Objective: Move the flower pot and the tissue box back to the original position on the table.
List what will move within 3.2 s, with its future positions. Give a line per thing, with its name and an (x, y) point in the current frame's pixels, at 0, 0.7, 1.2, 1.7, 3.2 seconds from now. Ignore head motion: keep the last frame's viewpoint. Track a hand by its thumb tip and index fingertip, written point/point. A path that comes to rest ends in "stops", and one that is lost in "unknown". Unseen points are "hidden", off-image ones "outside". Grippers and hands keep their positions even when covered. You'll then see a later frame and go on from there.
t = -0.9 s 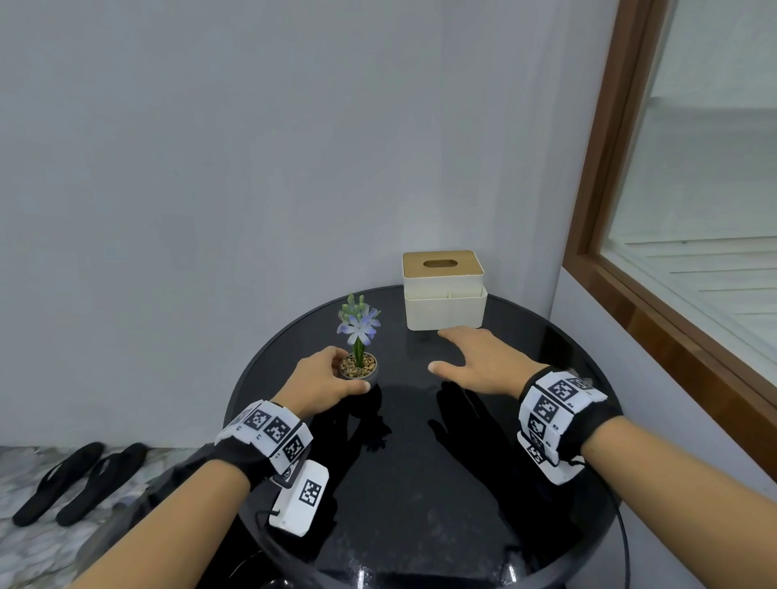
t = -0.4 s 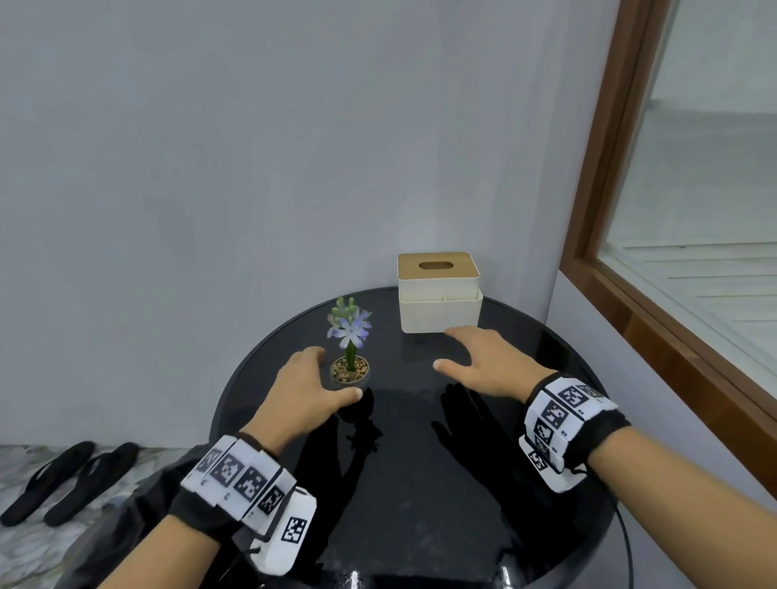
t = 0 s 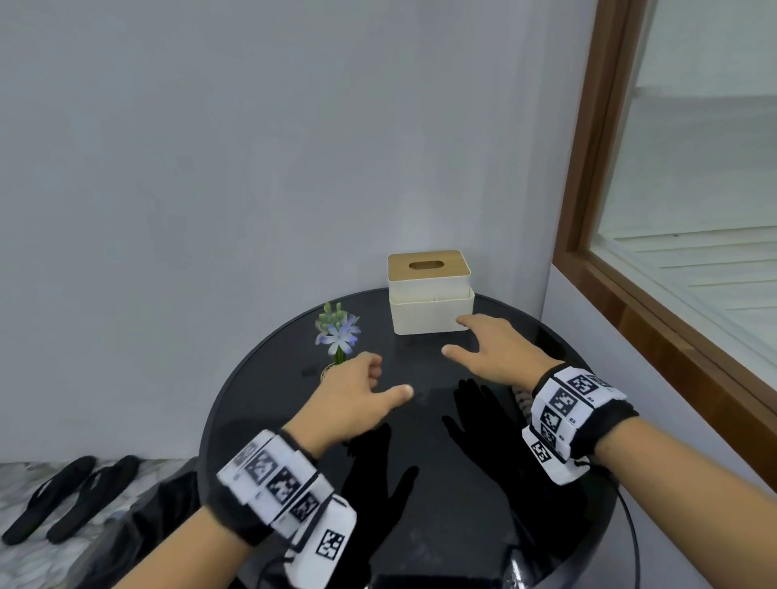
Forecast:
white tissue box with wooden lid: (430, 294) (432, 288) (430, 289) (433, 295) (431, 360)
left hand: (411, 388)/(381, 358) (427, 320)/(397, 312) (422, 311)/(401, 304) (419, 311)/(404, 306) (409, 383)/(392, 372)
right hand: (444, 348)/(458, 317) (462, 315)/(470, 297) (454, 317)/(455, 299) (460, 311)/(467, 309) (468, 384)/(478, 366)

